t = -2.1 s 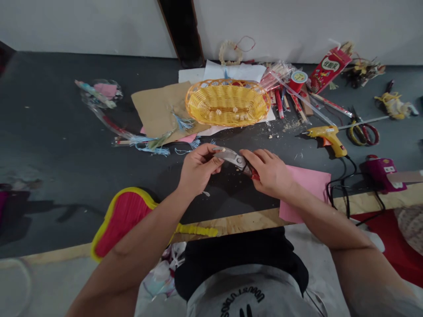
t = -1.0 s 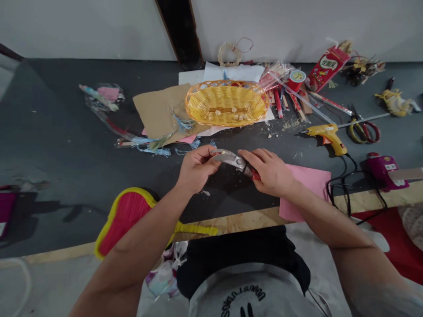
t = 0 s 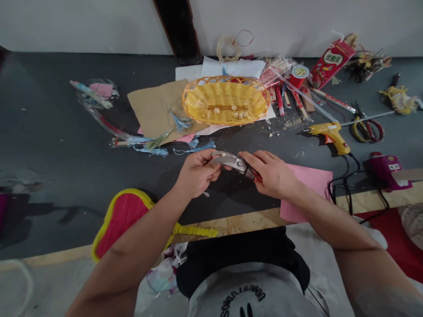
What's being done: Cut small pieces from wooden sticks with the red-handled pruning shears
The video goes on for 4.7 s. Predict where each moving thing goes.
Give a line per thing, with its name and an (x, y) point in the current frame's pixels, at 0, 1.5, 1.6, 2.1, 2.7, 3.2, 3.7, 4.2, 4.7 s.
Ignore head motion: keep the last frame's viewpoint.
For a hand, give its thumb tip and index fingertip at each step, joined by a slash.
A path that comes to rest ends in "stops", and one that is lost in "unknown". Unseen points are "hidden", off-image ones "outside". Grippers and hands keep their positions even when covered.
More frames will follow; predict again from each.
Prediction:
red-handled pruning shears: (245, 166) (244, 163) (248, 154) (314, 114) (321, 116) (317, 117) (307, 118) stops
short thin wooden stick: (215, 158) (213, 154) (216, 151) (220, 160) (272, 160) (265, 159) (237, 162) (211, 124) (212, 118)
left hand: (230, 162)/(222, 165) (225, 156)/(220, 159) (224, 151)/(219, 156) (234, 165)/(229, 162) (275, 163)/(274, 158) (267, 159)/(264, 160) (239, 163)/(243, 162) (215, 128)/(215, 120) (215, 119)/(212, 120)
right hand: (255, 175)/(238, 154) (252, 170)/(239, 151) (253, 165)/(244, 144) (296, 123)/(293, 109) (307, 119)/(305, 103) (303, 120)/(303, 107) (289, 126)/(292, 115) stops

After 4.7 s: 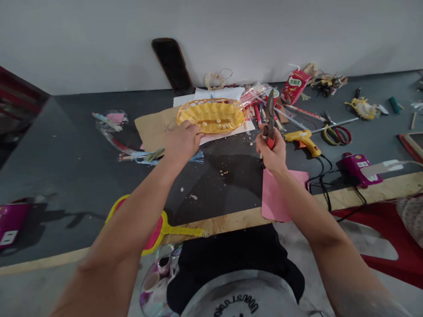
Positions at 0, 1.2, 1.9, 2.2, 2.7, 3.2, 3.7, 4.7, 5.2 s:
red-handled pruning shears: (270, 129) (234, 158) (231, 160) (231, 159) (229, 161) (229, 158) (235, 147) (248, 138) (230, 146)
short thin wooden stick: (200, 134) (198, 154) (204, 162) (210, 169) (213, 175) (213, 175) (206, 168) (205, 174) (205, 165)
left hand: (202, 134)/(200, 135) (202, 155)/(204, 154) (207, 163)/(210, 162) (213, 171)/(216, 171) (216, 177)/(220, 177) (217, 177)/(220, 178) (218, 175)/(222, 173) (221, 181)/(221, 183) (214, 170)/(220, 164)
right hand: (256, 136)/(259, 128) (234, 164)/(245, 171) (229, 166)/(243, 173) (229, 167)/(241, 173) (229, 167)/(234, 170) (230, 163)/(234, 167) (235, 160)/(233, 166) (243, 149)/(242, 153) (237, 159)/(240, 170)

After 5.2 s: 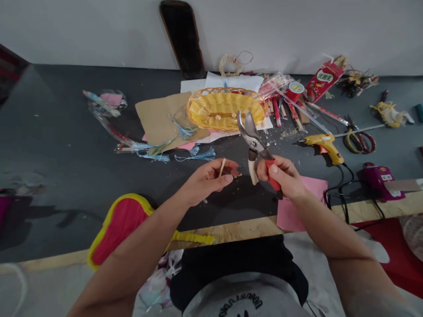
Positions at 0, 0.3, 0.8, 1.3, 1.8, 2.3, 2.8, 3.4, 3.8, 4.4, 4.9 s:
red-handled pruning shears: (257, 150) (267, 144) (245, 162) (240, 168) (240, 168) (240, 171) stops
short thin wooden stick: (222, 167) (217, 156) (213, 154) (212, 157) (212, 158) (213, 159) stops
left hand: (234, 175)/(237, 166) (223, 158)/(230, 155) (218, 155)/(213, 156) (224, 161)/(221, 160) (222, 162)/(222, 159) (223, 164)/(221, 162) (225, 164)/(222, 164) (224, 166)/(216, 167) (224, 166)/(220, 168) (225, 166)/(218, 170) (225, 165)/(221, 166)
right hand: (269, 168)/(265, 178) (259, 174)/(264, 170) (257, 175)/(248, 172) (253, 179)/(244, 176) (252, 179)/(244, 176) (253, 181)/(240, 161) stops

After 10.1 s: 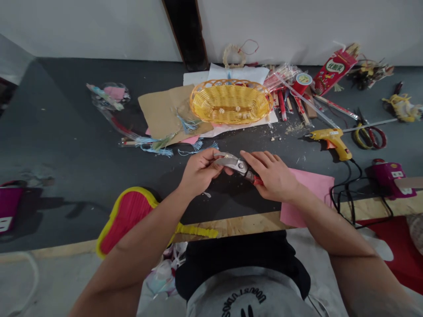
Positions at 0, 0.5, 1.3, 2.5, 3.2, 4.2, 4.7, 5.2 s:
red-handled pruning shears: (245, 170) (245, 174) (277, 140) (274, 136) (275, 138) (258, 157) (247, 159) (245, 161)
short thin wooden stick: (219, 158) (220, 158) (220, 157) (239, 131) (221, 157) (215, 149) stops
left hand: (230, 162)/(224, 165) (229, 162)/(224, 166) (231, 159)/(223, 162) (239, 138)/(240, 136) (234, 165)/(232, 161) (220, 152)/(225, 148) (219, 155)/(217, 152) (222, 156)/(219, 156)
right hand: (256, 178)/(240, 152) (253, 183)/(239, 158) (267, 152)/(272, 131) (267, 148)/(270, 130) (268, 150)/(269, 131) (256, 163)/(262, 166) (255, 166)/(252, 158) (252, 169)/(249, 161)

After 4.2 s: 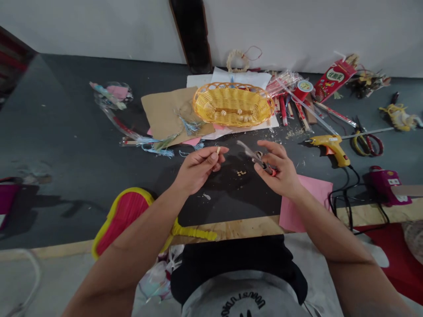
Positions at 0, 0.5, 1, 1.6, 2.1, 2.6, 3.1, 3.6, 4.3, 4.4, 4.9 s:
red-handled pruning shears: (259, 161) (248, 162) (245, 164) (244, 165) (244, 166) (245, 170) (246, 169) (246, 171) (249, 162) (250, 160) (256, 154)
short thin wooden stick: (217, 151) (217, 153) (216, 154) (216, 155) (217, 155) (218, 159) (219, 161) (221, 161) (224, 160) (223, 158) (217, 153)
left hand: (222, 155)/(226, 150) (221, 158)/(219, 155) (223, 159)/(220, 159) (225, 160)/(221, 159) (224, 160)/(221, 160) (229, 163)/(224, 165) (227, 165)/(227, 167) (230, 165)/(228, 170) (230, 160)/(230, 164) (229, 159)/(229, 163) (226, 157)/(221, 157)
right hand: (257, 166)/(263, 170) (256, 170)/(253, 162) (252, 172)/(250, 164) (251, 173)/(249, 166) (251, 174)/(248, 167) (255, 176)/(243, 157) (257, 174)/(244, 155) (258, 176)/(243, 156) (258, 168)/(250, 153) (258, 166)/(252, 152) (257, 161)/(255, 149)

